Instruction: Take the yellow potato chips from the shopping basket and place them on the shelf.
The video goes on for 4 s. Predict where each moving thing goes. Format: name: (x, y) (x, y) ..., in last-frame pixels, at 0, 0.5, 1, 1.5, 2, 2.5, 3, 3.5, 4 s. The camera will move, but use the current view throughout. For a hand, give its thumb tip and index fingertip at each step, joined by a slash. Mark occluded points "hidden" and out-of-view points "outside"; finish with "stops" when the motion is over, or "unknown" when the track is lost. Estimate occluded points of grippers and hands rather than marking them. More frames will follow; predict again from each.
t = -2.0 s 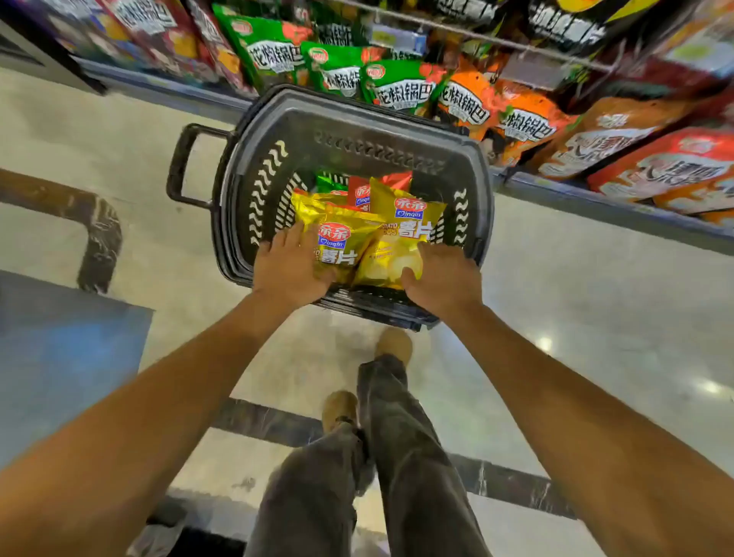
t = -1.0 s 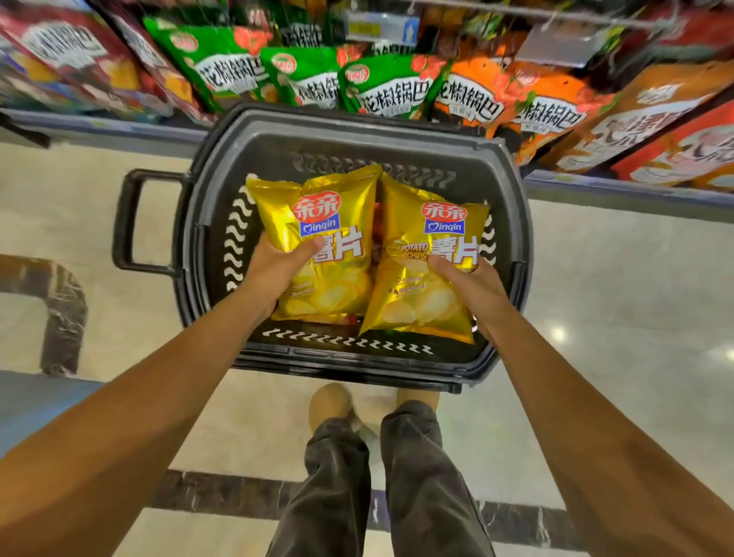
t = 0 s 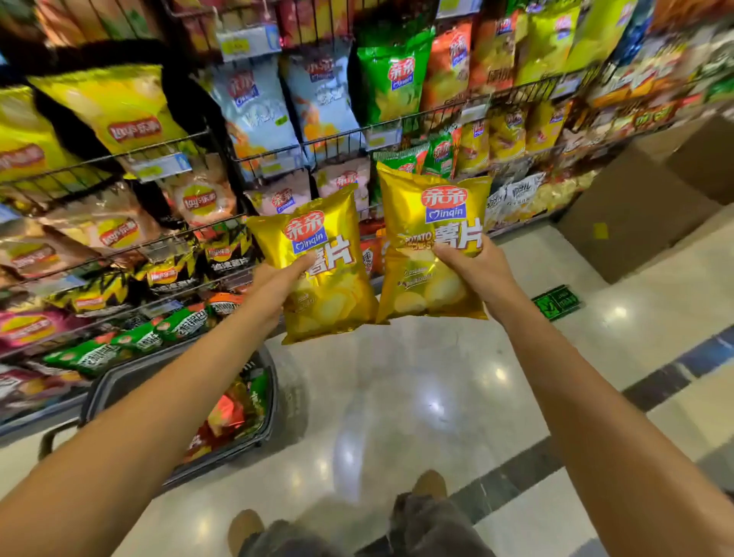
yellow potato chip bag: (318, 265) (477, 117) outside outside outside outside outside outside outside
yellow potato chip bag: (434, 245) (596, 91) outside outside outside outside outside outside outside
left hand: (315, 256)/(309, 257) (481, 96)/(471, 112) outside outside outside outside outside outside outside
right hand: (433, 243)/(445, 233) (607, 80)/(607, 78) outside outside outside outside outside outside outside

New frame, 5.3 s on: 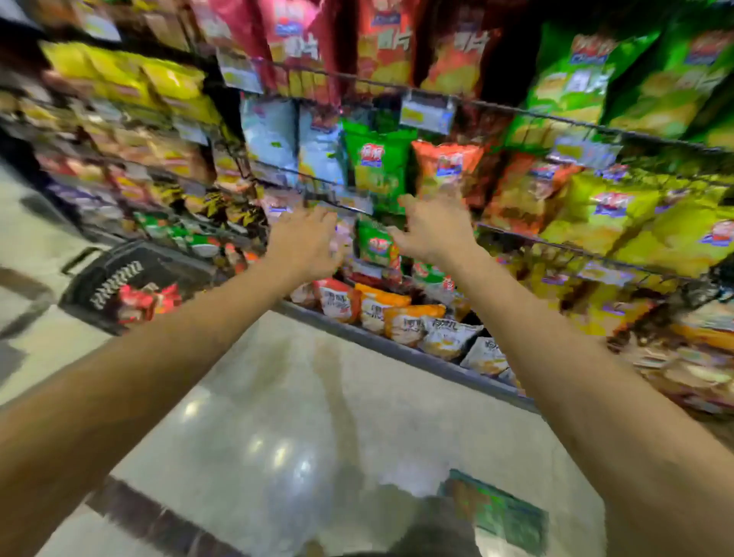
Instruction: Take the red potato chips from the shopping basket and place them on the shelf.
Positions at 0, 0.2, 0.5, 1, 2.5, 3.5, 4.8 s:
red potato chip bag: (136, 303) (136, 303) (136, 303) (136, 303) (130, 292) (93, 212) (340, 155)
red potato chip bag: (165, 301) (165, 301) (165, 301) (165, 301) (167, 300) (138, 248) (426, 155)
left hand: (345, 249)/(329, 219) (229, 287)/(215, 274) (131, 277)/(122, 263) (78, 259)/(73, 249) (135, 290)/(139, 289) (105, 212)/(111, 203) (339, 135)/(340, 128)
right hand: (389, 228)/(407, 206) (263, 258)/(276, 241) (165, 259)/(178, 251) (115, 255)/(130, 249) (161, 300)/(178, 298) (128, 253)/(166, 256) (427, 162)/(459, 148)

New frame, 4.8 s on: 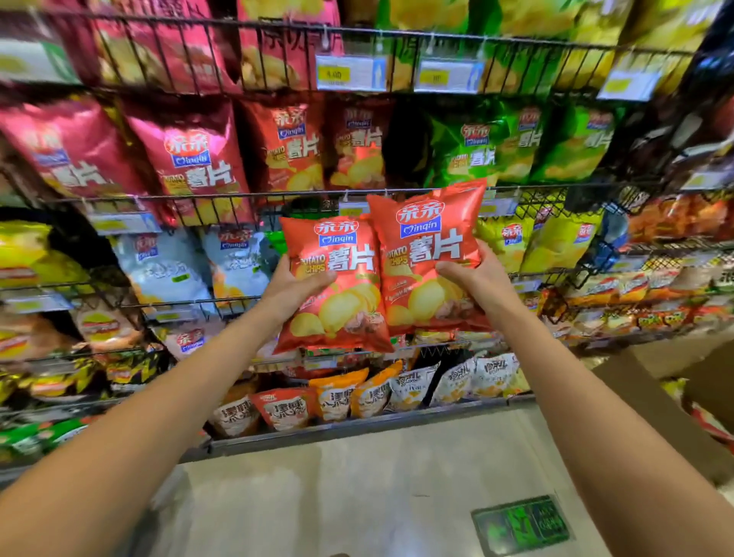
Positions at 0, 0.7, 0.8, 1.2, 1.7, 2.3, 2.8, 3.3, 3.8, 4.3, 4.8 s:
red potato chip bag: (334, 284) (303, 185) (307, 182) (303, 160) (299, 158) (300, 154) (298, 163) stops
red potato chip bag: (430, 260) (420, 183) (415, 179) (399, 162) (388, 159) (381, 157) (378, 168) (377, 169) (376, 160) stops
left hand: (339, 269)/(299, 249) (311, 171)/(272, 155) (312, 167)/(278, 154) (306, 138)/(277, 130) (312, 132)/(275, 131) (320, 149)/(281, 136) (305, 162)/(248, 145) (302, 169)/(264, 156) (335, 221)/(315, 182) (322, 304)/(303, 260) outside
right hand: (433, 266)/(450, 243) (429, 174)/(435, 167) (424, 168)/(429, 163) (407, 144)/(407, 144) (389, 129)/(401, 133) (386, 138)/(402, 126) (377, 166)/(389, 155) (375, 160)/(405, 162) (390, 189)/(414, 178) (358, 297)/(371, 269) outside/(171, 529)

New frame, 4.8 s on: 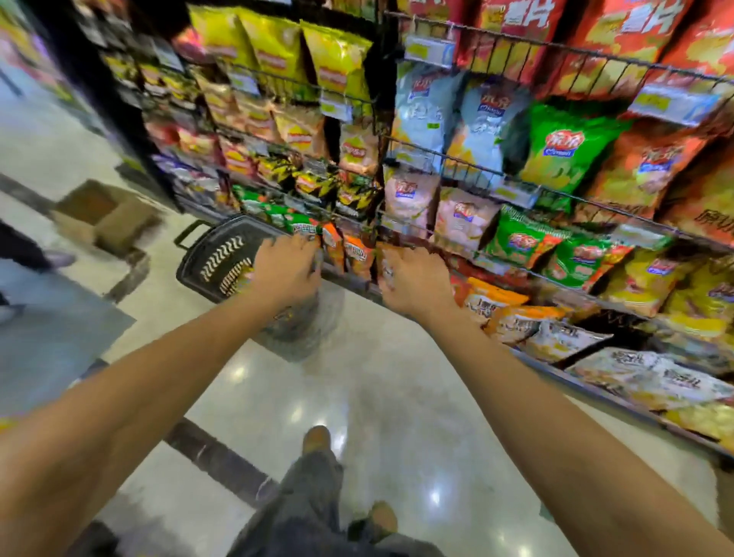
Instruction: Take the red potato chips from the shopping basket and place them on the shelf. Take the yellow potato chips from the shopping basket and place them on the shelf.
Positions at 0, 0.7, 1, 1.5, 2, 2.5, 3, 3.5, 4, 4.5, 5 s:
yellow potato chip bag: hidden (247, 276) (247, 276) (247, 276) (252, 288) (245, 271) (216, 192) (312, 198) (472, 202) outside outside
yellow potato chip bag: hidden (280, 291) (280, 291) (280, 291) (281, 289) (279, 277) (259, 207) (344, 238) (566, 267) outside outside
left hand: (317, 271)/(313, 245) (181, 253)/(187, 233) (199, 245)/(207, 230) (244, 279)/(246, 265) (255, 289)/(246, 282) (247, 269)/(245, 262) (217, 189)/(215, 179) (308, 192)/(308, 166) (482, 195)/(461, 154) outside/(726, 111) outside
right hand: (385, 284)/(396, 272) (207, 248)/(221, 239) (212, 239)/(229, 245) (265, 275)/(278, 275) (275, 286)/(297, 286) (273, 273)/(291, 275) (253, 206)/(278, 208) (341, 237)/(381, 243) (566, 261)/(637, 276) outside outside

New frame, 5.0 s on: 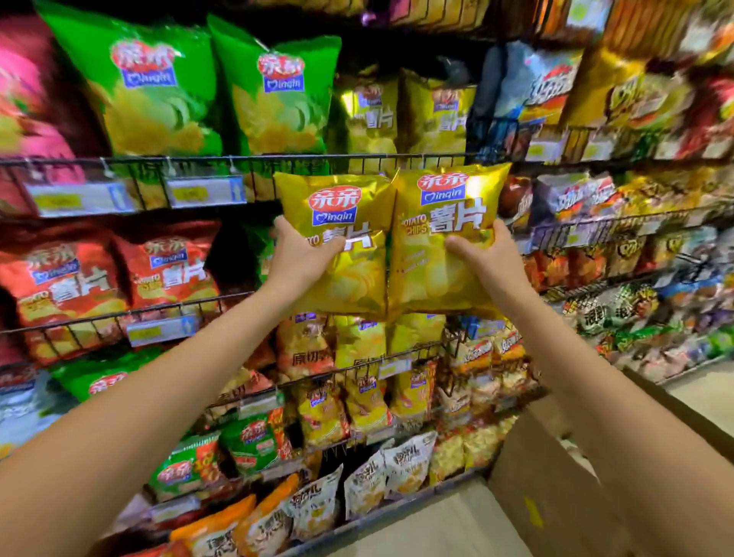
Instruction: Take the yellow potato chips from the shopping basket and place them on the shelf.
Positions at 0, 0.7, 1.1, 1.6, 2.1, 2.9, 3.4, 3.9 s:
yellow potato chip bag: (336, 243) (404, 107) (396, 96) (370, 120) (373, 137) (372, 134) (372, 134) hidden
yellow potato chip bag: (445, 241) (508, 107) (487, 97) (467, 101) (457, 131) (462, 129) (462, 129) hidden
left hand: (342, 234)/(290, 217) (422, 77)/(376, 67) (412, 71)/(374, 57) (380, 108)/(337, 89) (384, 126)/(345, 108) (424, 152)/(397, 117) (395, 251)/(370, 213) outside
right hand: (445, 237)/(468, 218) (517, 90)/(514, 91) (495, 82)/(497, 79) (468, 102)/(476, 92) (458, 137)/(462, 123) (470, 143)/(493, 137) (433, 237)/(443, 218) outside

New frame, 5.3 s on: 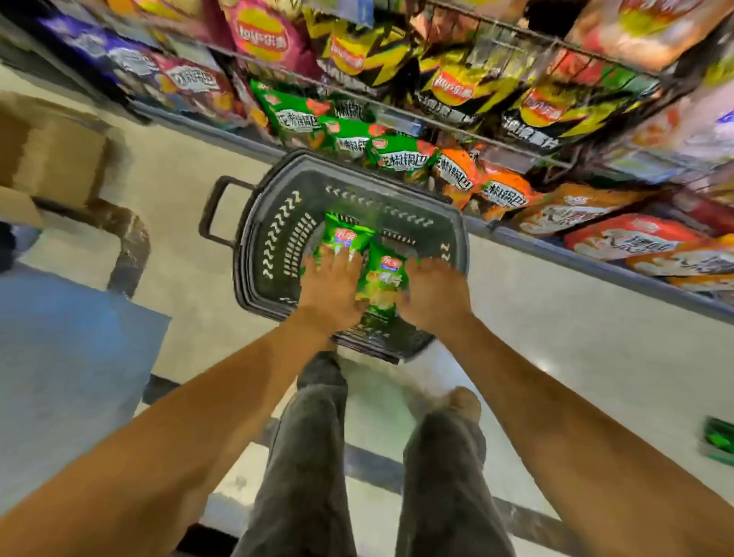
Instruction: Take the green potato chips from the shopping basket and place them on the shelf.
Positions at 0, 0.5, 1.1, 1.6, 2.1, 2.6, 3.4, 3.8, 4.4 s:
green potato chip bag: (342, 245) (342, 245) (339, 249) (328, 237) (483, 242) outside hidden hidden hidden
green potato chip bag: (384, 281) (384, 281) (383, 276) (390, 270) (672, 399) outside hidden hidden hidden
left hand: (366, 296)/(356, 248) (340, 269)/(334, 243) (344, 254)/(332, 245) (338, 242)/(317, 229) (491, 266)/(446, 205) outside unknown
right hand: (401, 289)/(412, 270) (374, 282)/(391, 278) (377, 272)/(398, 275) (387, 268)/(412, 267) (652, 395)/(721, 385) outside unknown

